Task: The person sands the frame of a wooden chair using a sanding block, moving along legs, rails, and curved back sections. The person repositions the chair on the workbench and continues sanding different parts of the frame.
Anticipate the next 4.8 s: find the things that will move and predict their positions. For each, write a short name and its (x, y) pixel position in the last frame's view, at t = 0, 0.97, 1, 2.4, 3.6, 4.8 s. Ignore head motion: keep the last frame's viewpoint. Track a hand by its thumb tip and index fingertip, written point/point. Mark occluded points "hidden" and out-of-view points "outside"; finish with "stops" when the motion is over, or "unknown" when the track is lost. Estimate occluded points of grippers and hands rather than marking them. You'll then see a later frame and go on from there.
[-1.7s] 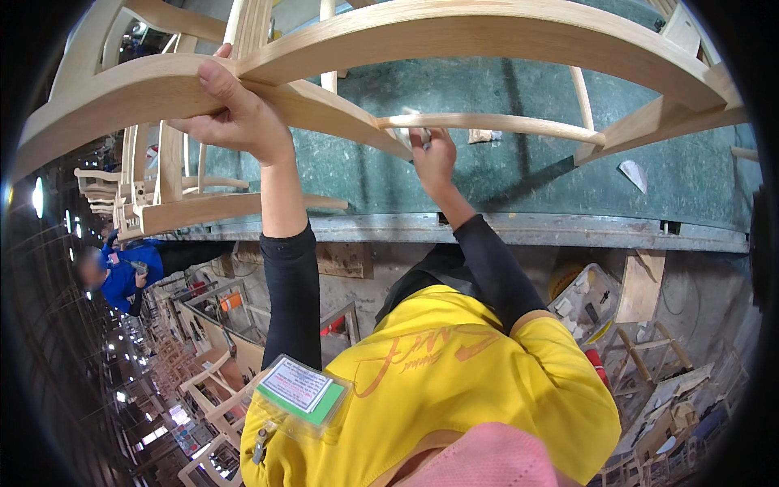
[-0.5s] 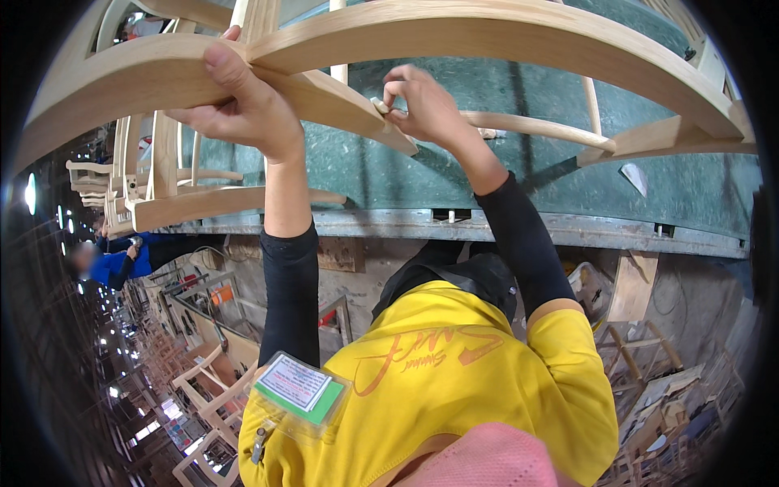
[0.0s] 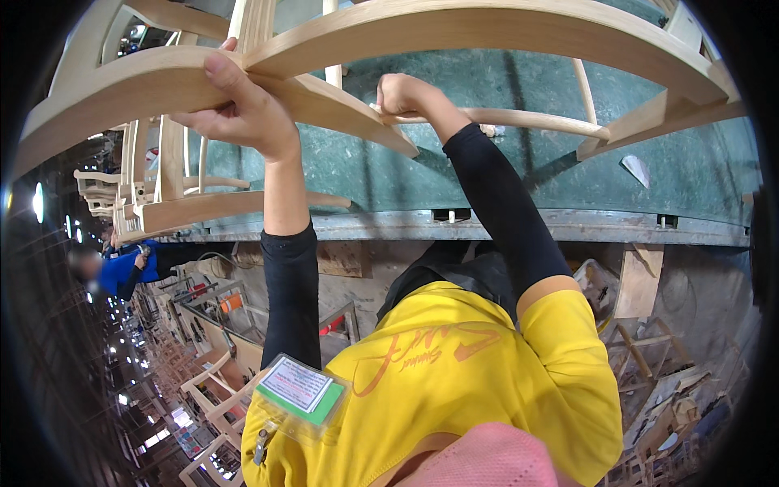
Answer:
worn white sanding pad: (379, 111) (401, 137) (385, 157) (546, 264) (515, 315) hidden
beige cone-shaped putty bag: (491, 130) (491, 130) (491, 130) (491, 130) (497, 319) (521, 374)
left hand: (209, 62)/(179, 73) (211, 68)/(171, 80) (211, 68)/(171, 80) (483, 191)/(500, 166) (499, 320)/(507, 325) (546, 322)/(542, 307)
right hand: (385, 109)/(384, 103) (403, 152)/(397, 142) (403, 158)/(398, 148) (546, 271)/(550, 271) (523, 316)/(512, 304) (526, 368)/(521, 363)

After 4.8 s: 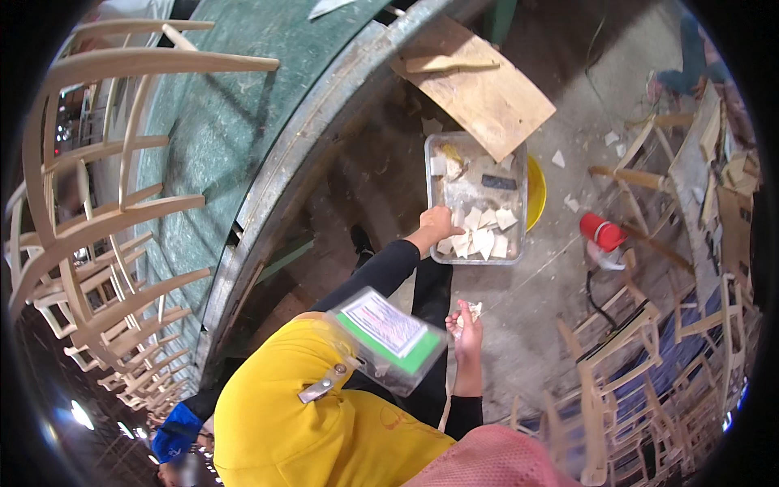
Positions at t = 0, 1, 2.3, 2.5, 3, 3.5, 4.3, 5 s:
wooden chair frame: (103, 310) (103, 310) (103, 310) (103, 310) (103, 310) (103, 310) (103, 310) (104, 274)
white sanding pad: (458, 219) hidden hidden hidden hidden hidden (149, 341) (122, 301)
beige cone-shaped putty bag: (467, 314) (404, 264) (251, 271) (240, 279) (216, 311) (207, 309) (125, 298) (68, 197)
folded gray sandpaper disc: (329, 6) (355, 3) (231, 321) (226, 333) (216, 330) (215, 330) hidden hidden
left hand: (462, 234)/(446, 222) (346, 6)/(342, 1) (231, 328)/(234, 328) (225, 330)/(228, 333) (214, 335)/(216, 337) (211, 336)/(214, 339) (143, 337)/(144, 330) (123, 306)/(123, 301)
right hand: (466, 303)/(459, 302) (420, 251)/(418, 249) (229, 294)/(236, 291) (229, 299)/(235, 288) (216, 313)/(221, 306) (203, 314)/(212, 305) (104, 337)/(101, 337) (51, 263)/(56, 255)

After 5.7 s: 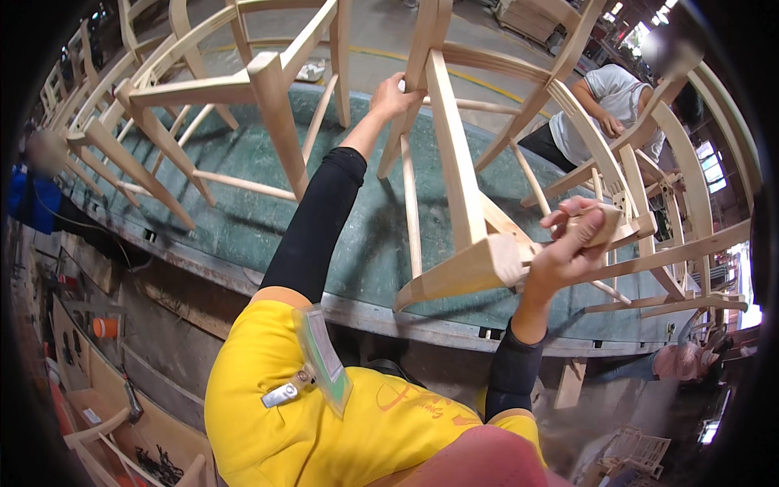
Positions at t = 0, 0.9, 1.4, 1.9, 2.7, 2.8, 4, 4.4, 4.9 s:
wooden chair frame: (487, 183) (461, 207) (452, 178) (452, 167) (460, 153) stops
white sanding pad: (403, 85) (321, 161) hidden hidden hidden hidden (379, 310) (385, 311) (379, 305)
beige cone-shaped putty bag: (596, 224) (620, 339) (636, 258) (646, 233) (470, 311) (456, 313) (476, 307) (586, 271) (592, 257)
left hand: (419, 93)/(402, 76) (359, 158)/(330, 141) (366, 176)/(332, 161) (369, 206)/(343, 189) (375, 305)/(366, 296) (380, 307)/(371, 296) (395, 305)/(386, 298) (401, 306)/(393, 300) (396, 301)/(388, 294)
right hand: (596, 208)/(581, 202) (627, 329)/(616, 312) (643, 251)/(634, 237) (644, 227)/(635, 215) (475, 302)/(474, 295) (454, 308)/(453, 300) (477, 304)/(468, 307) (583, 263)/(591, 262) (589, 242)/(593, 251)

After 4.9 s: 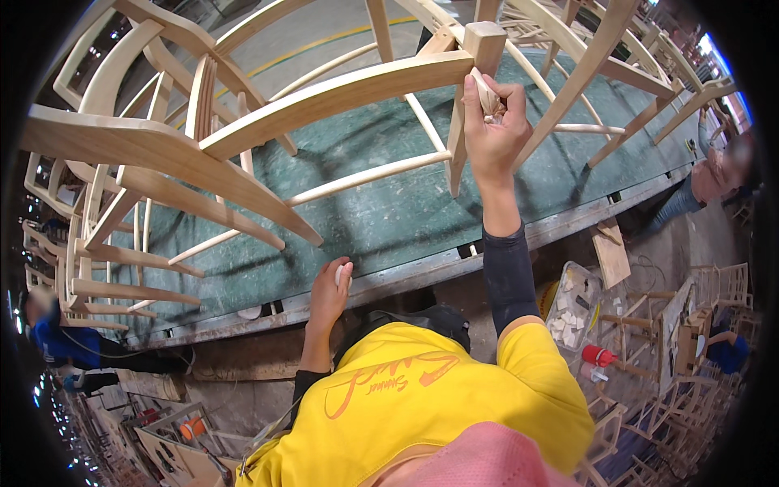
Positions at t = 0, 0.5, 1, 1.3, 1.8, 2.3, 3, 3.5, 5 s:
white sanding pad: (340, 276) (336, 277) (335, 278) (335, 277) (338, 277) (353, 285) (443, 91) (452, 115) (488, 75)
beige cone-shaped putty bag: (487, 95) (485, 93) (483, 103) (483, 105) (484, 99) (555, 5) outside (416, 2) (429, 0)
left hand: (349, 265)/(346, 261) (345, 267)/(343, 263) (344, 269)/(341, 264) (345, 268)/(342, 263) (348, 267)/(345, 263) (354, 268)/(349, 266) (450, 89)/(443, 70) (452, 113)/(453, 99) (483, 88)/(488, 67)
right hand: (466, 82)/(485, 89) (466, 78)/(484, 88) (466, 88)/(481, 98) (466, 88)/(481, 96) (466, 83)/(481, 90) outside/(535, 0) (420, 2)/(430, 5) (409, 7)/(415, 11) (412, 9)/(420, 10)

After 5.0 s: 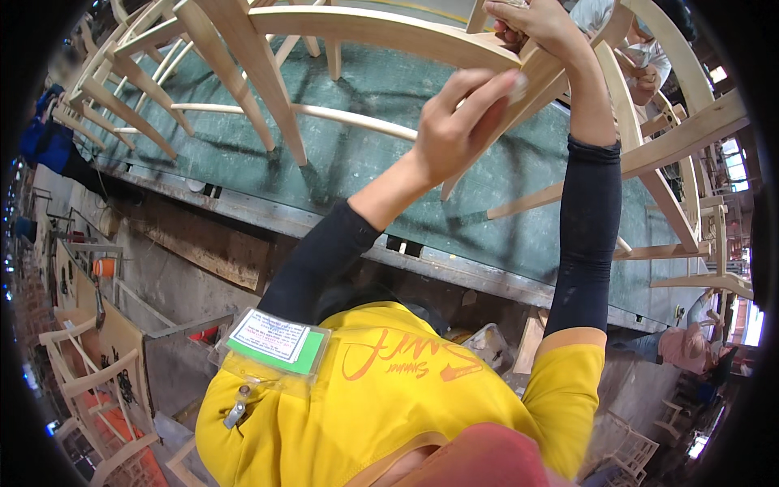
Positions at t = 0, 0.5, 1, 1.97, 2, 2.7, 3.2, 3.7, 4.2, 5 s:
wooden chair frame: (371, 43) (388, 64) (341, 55) stops
white sanding pad: (514, 88) (395, 203) (313, 217) (281, 213) (281, 213) (278, 214) (275, 214) (276, 220) (271, 218) (268, 214)
beige cone-shaped putty bag: (509, 4) hidden hidden (306, 97) (306, 97) (304, 99) (322, 114) (305, 123) (307, 126) (308, 133)
left hand: (504, 99)/(517, 79) (397, 201)/(404, 188) (313, 217)/(312, 208) (280, 216)/(280, 208) (280, 216)/(280, 208) (278, 216)/(278, 209) (274, 216)/(273, 209) (272, 220)/(272, 213) (269, 218)/(268, 211) (267, 215)/(266, 208)
right hand: (488, 2)/(495, 7) outside (626, 140)/(599, 135) (296, 106)/(300, 105) (295, 106)/(300, 105) (297, 107)/(301, 104) (311, 111)/(318, 108) (299, 117)/(305, 119) (300, 124)/(307, 123) (301, 130)/(308, 132)

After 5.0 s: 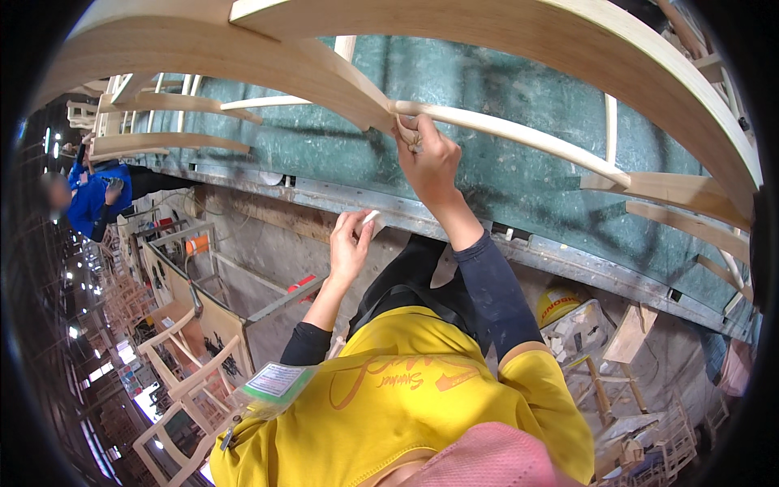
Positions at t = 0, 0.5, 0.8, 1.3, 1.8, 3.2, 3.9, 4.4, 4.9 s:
wooden chair frame: (469, 27) (469, 27) (469, 27) (469, 27) (468, 5) (460, 24) (480, 15) (468, 19) (482, 24)
white sanding pad: (371, 220) (376, 200) (400, 178) (442, 109) (411, 102) (402, 102) (407, 100) (409, 96) (396, 85)
beige cone-shaped putty bag: (409, 134) (441, 131) stops
left hand: (370, 223)/(367, 213) (370, 202)/(368, 190) (396, 176)/(392, 161) (222, 79)/(193, 58) outside (165, 16)/(206, 3) (192, 1)/outside (193, 5)/(179, 3) (193, 0)/outside
right hand: (397, 127)/(408, 129) (430, 143)/(439, 122) (416, 178)/(421, 160) (441, 118)/(453, 110) (408, 106)/(407, 92) (395, 112)/(392, 106) (406, 110)/(408, 96) (406, 109)/(407, 96) (404, 86)/(402, 84)

